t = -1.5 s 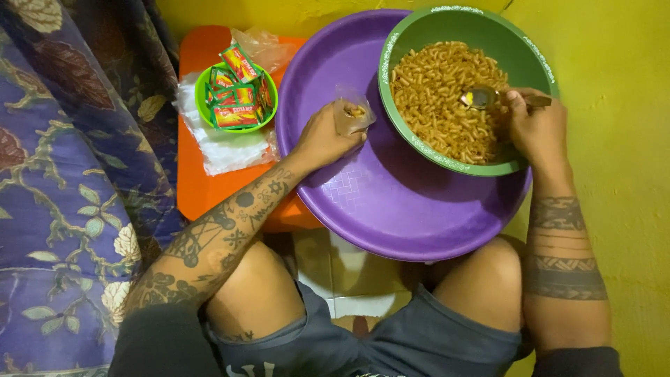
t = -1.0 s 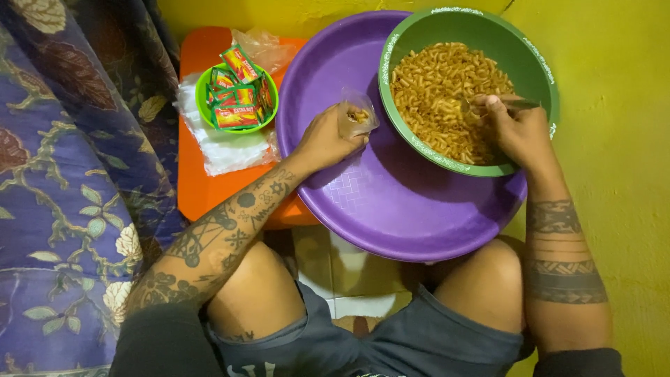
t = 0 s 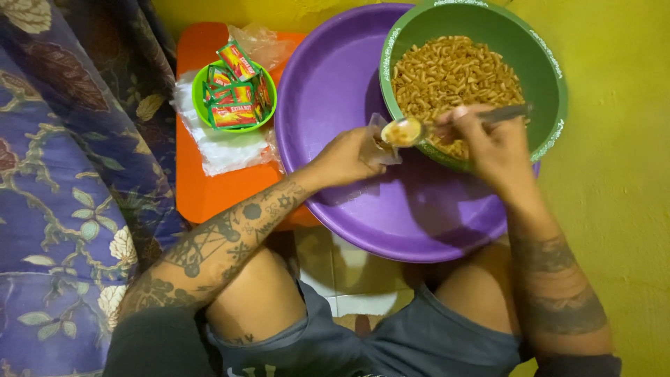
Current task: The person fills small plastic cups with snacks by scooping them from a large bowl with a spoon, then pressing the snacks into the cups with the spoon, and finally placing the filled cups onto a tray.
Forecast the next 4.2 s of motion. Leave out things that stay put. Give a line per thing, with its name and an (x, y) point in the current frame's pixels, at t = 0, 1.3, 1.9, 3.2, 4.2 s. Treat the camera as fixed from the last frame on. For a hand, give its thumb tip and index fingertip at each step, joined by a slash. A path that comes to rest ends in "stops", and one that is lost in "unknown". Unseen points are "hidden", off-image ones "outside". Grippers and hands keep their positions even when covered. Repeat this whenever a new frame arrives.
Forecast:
metal spoon: (456, 123) (407, 164) (404, 163) (414, 163) (414, 167)
left hand: (384, 169)/(388, 140) (384, 186)/(392, 155) stops
right hand: (457, 109)/(444, 118) (395, 165)/(389, 163) (394, 167)/(382, 162) (402, 162)/(386, 156) (404, 169)/(391, 166)

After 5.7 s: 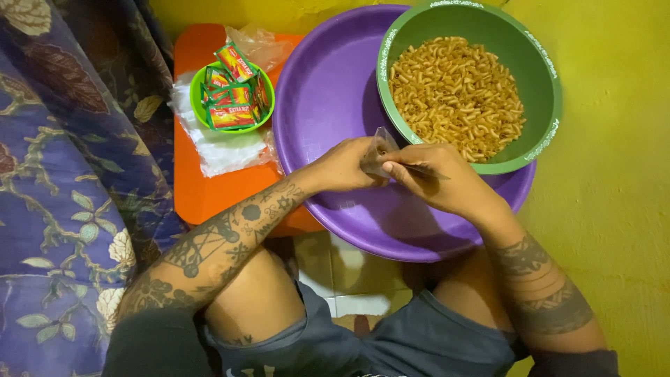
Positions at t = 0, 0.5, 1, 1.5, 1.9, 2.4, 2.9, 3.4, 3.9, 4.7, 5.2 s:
metal spoon: (406, 167) (411, 163) (408, 165) (408, 166) (413, 163) (410, 165) (410, 169) (407, 168) (416, 162) (478, 104) (476, 111)
small clear plastic snack pouch: (378, 155) (379, 154) (378, 154) (378, 154) (379, 155) (379, 156) (377, 159) (378, 159) (381, 158) (379, 146) (355, 116)
left hand: (384, 186)/(388, 155) (385, 186)/(388, 156) (385, 186)/(390, 157) (384, 186)/(387, 156) (386, 186)/(388, 159) (386, 187)/(387, 158) (379, 188)/(392, 158) (386, 188)/(391, 157) (387, 187)/(390, 157) (379, 174)/(384, 143) (365, 142)/(359, 114)
right hand: (391, 167)/(380, 163) (393, 162)/(383, 159) (390, 167)/(381, 162) (392, 167)/(381, 163) (395, 161)/(384, 158) (395, 165)/(384, 161) (393, 171)/(379, 167) (392, 166)/(384, 169) (397, 161)/(386, 157) (470, 94)/(461, 95) (468, 111)/(456, 121)

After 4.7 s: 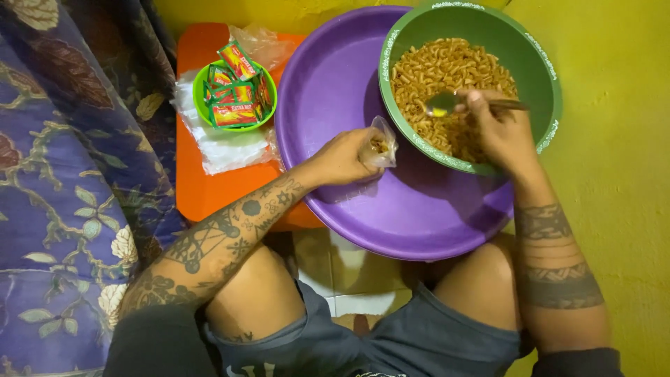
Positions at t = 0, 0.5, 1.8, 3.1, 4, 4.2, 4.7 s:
metal spoon: (476, 104) (475, 111) (403, 159) (412, 168) (414, 159) (408, 168) (418, 164)
small clear plastic snack pouch: (379, 146) (355, 116) (380, 160) (381, 161) (381, 164) stops
left hand: (378, 174)/(384, 142) (364, 142)/(358, 114) (382, 185)/(389, 154) (388, 187)/(395, 157) (386, 189)/(391, 156) (388, 190)/(392, 160) (387, 192)/(396, 162)
right hand: (469, 94)/(460, 95) (467, 111)/(455, 121) (396, 159)/(387, 151) (398, 169)/(382, 161) (401, 157)/(385, 151) (394, 165)/(379, 160) (402, 163)/(387, 153)

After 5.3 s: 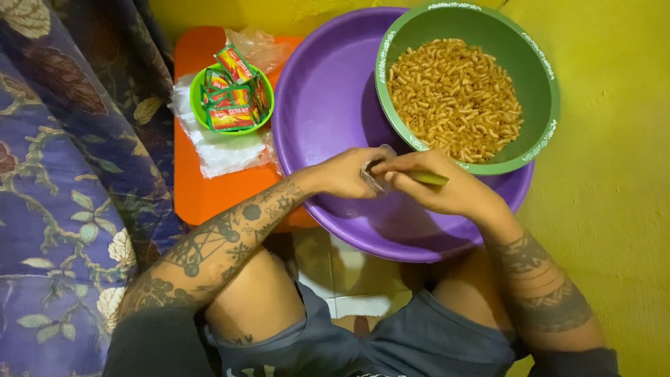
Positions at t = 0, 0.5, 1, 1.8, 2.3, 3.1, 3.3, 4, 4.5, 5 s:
metal spoon: (406, 174) (404, 171) (412, 169) (412, 163) (463, 118) (532, 84) (498, 90) (452, 113) (460, 86) (433, 73)
small clear plastic snack pouch: (377, 171) (377, 158) (381, 166) (380, 165) (362, 129) (343, 111) (346, 113) (344, 112) (342, 111) (322, 101)
left hand: (387, 198)/(395, 173) (388, 185)/(388, 157) (383, 188)/(392, 164) (386, 184)/(395, 155) (372, 146)/(371, 122) (349, 134)/(348, 98) (351, 134)/(352, 104) (358, 132)/(345, 100) (352, 125)/(352, 110) (340, 119)/(326, 91)
right hand: (397, 178)/(377, 174) (389, 174)/(378, 168) (394, 169)/(382, 162) (396, 158)/(381, 152) (450, 111)/(442, 117) (532, 69)/(540, 61) (485, 86)/(478, 80) (438, 116)/(436, 105) (447, 86)/(447, 107) (433, 61)/(429, 88)

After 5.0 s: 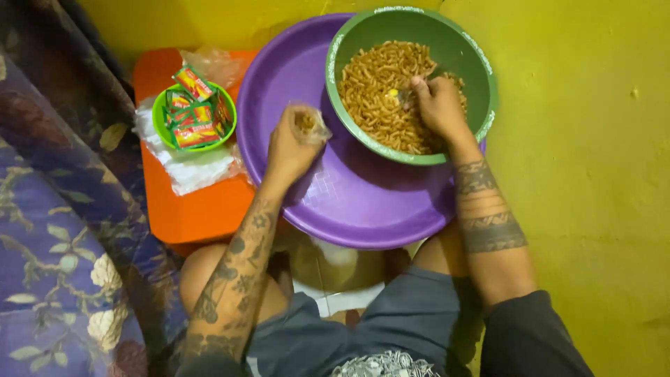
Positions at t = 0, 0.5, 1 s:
metal spoon: (416, 88) (453, 51) (370, 88)
right hand: (414, 78)/(412, 102) (450, 43)/(435, 57) (356, 79)/(348, 96)

